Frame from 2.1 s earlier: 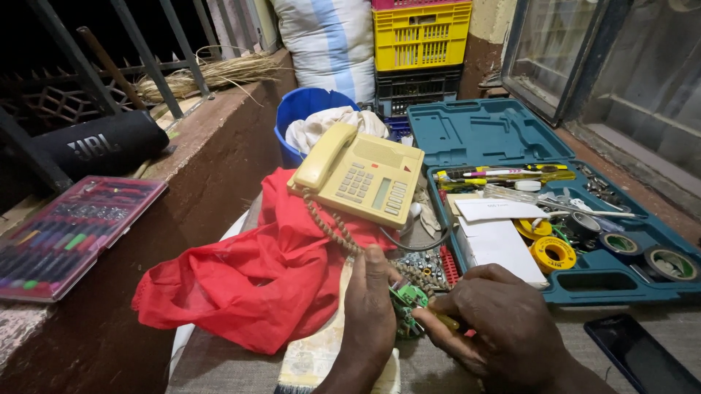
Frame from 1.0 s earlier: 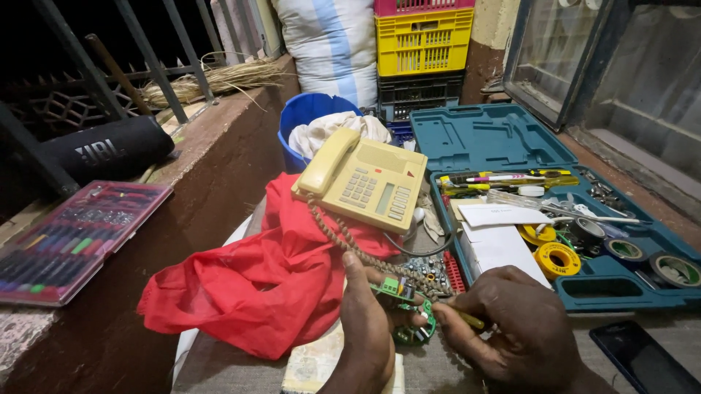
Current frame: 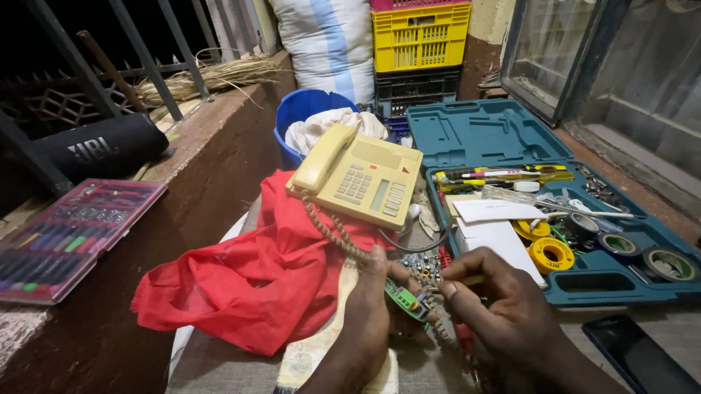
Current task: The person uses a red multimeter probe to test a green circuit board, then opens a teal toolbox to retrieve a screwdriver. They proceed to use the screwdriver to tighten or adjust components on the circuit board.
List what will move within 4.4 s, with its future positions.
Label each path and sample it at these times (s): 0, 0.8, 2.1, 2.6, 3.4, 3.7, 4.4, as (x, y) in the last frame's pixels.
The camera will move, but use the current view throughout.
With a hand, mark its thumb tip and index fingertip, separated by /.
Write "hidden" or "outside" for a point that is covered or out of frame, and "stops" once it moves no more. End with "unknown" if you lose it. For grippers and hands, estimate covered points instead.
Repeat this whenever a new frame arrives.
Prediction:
round green circuit board with terminal block: (405, 301) (410, 299) (381, 286) (401, 289) (381, 284) (385, 289) (387, 292)
round green circuit board with capacitors: hidden (432, 315) (412, 329) (426, 340) stops
small yellow-handled screwdriver: (464, 282) (451, 297) hidden hidden (439, 279) (450, 283) (442, 290)
left hand: (373, 247)/(409, 279) (386, 252)/(415, 263) (371, 272)/(364, 280) (382, 247)/(401, 276) (356, 249)/(400, 259) (358, 248)/(407, 262) (358, 251)/(409, 261)
right hand: (447, 286)/(448, 285) (417, 337)/(418, 301) (409, 353)/(406, 320) (419, 292)/(411, 283) (426, 290)/(413, 270) (439, 289)/(414, 283) (424, 300)/(413, 288)

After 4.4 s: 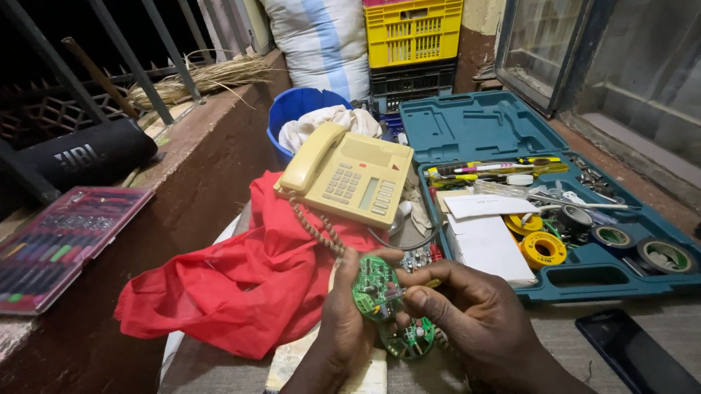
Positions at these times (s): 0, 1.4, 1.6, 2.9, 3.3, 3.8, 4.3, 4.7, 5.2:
round green circuit board with terminal block: (376, 288) (376, 294) (375, 293) (380, 296) (382, 296) (378, 295) (386, 303) stops
small yellow-handled screwdriver: (429, 285) hidden hidden (434, 311) (430, 312) (425, 302) (420, 293) (418, 290) (425, 286)
left hand: (346, 247)/(399, 257) (357, 250)/(395, 278) (356, 251)/(396, 278) (356, 253)/(412, 261) (356, 254)/(411, 261) (360, 253)/(402, 273) (363, 247)/(393, 285) (353, 245)/(385, 286) (356, 243)/(384, 287)
right hand: (412, 296)/(401, 284) (417, 291)/(428, 307) (416, 296)/(422, 304) (410, 310)/(414, 331) (405, 314)/(431, 330) (413, 303)/(430, 317) (429, 272)/(445, 311) (427, 275)/(438, 303) (426, 280)/(433, 301)

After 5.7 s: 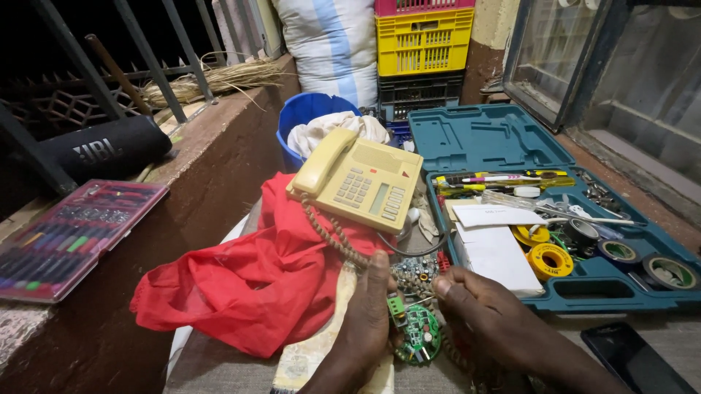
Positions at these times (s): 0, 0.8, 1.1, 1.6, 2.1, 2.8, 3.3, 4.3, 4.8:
small yellow-handled screwdriver: (428, 298) (440, 297) (431, 298) (431, 299) (447, 293) (430, 302) (445, 296) (431, 303) (429, 304)
left hand: (376, 249)/(399, 287) (385, 255)/(401, 293) (380, 252)/(405, 274) (377, 253)/(399, 269) (378, 253)/(402, 285) (380, 255)/(403, 277) (380, 252)/(397, 291) (384, 255)/(401, 265) (385, 255)/(407, 275)
right hand: (438, 277)/(434, 305) (442, 285)/(445, 302) (437, 280)/(444, 310) (438, 285)/(448, 309) (441, 287)/(444, 303) (439, 289)/(444, 307) (438, 290)/(441, 308) (436, 287)/(454, 309) (434, 287)/(452, 313)

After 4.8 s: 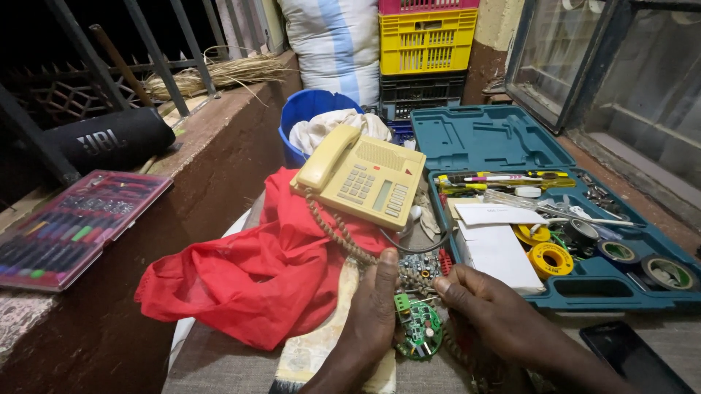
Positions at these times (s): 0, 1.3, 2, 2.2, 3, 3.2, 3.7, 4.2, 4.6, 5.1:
small yellow-handled screwdriver: (432, 299) (449, 310) (455, 289) (457, 295) (452, 296) (453, 294) (443, 309) (443, 314) (455, 286) (450, 289)
left hand: (390, 248)/(410, 269) (383, 245)/(397, 283) (371, 247)/(393, 263) (374, 249)/(393, 284) (377, 243)/(399, 268) (378, 243)/(396, 277) (383, 245)/(391, 278) (379, 245)/(391, 274) (370, 246)/(392, 278) (378, 246)/(400, 286)
right hand: (436, 282)/(454, 308) (420, 307)/(446, 314) (443, 286)/(450, 301) (435, 297)/(446, 307) (429, 298)/(435, 300) (431, 298)/(436, 297) (416, 314)/(432, 309) (416, 314)/(429, 312) (443, 286)/(443, 295) (434, 290)/(438, 301)

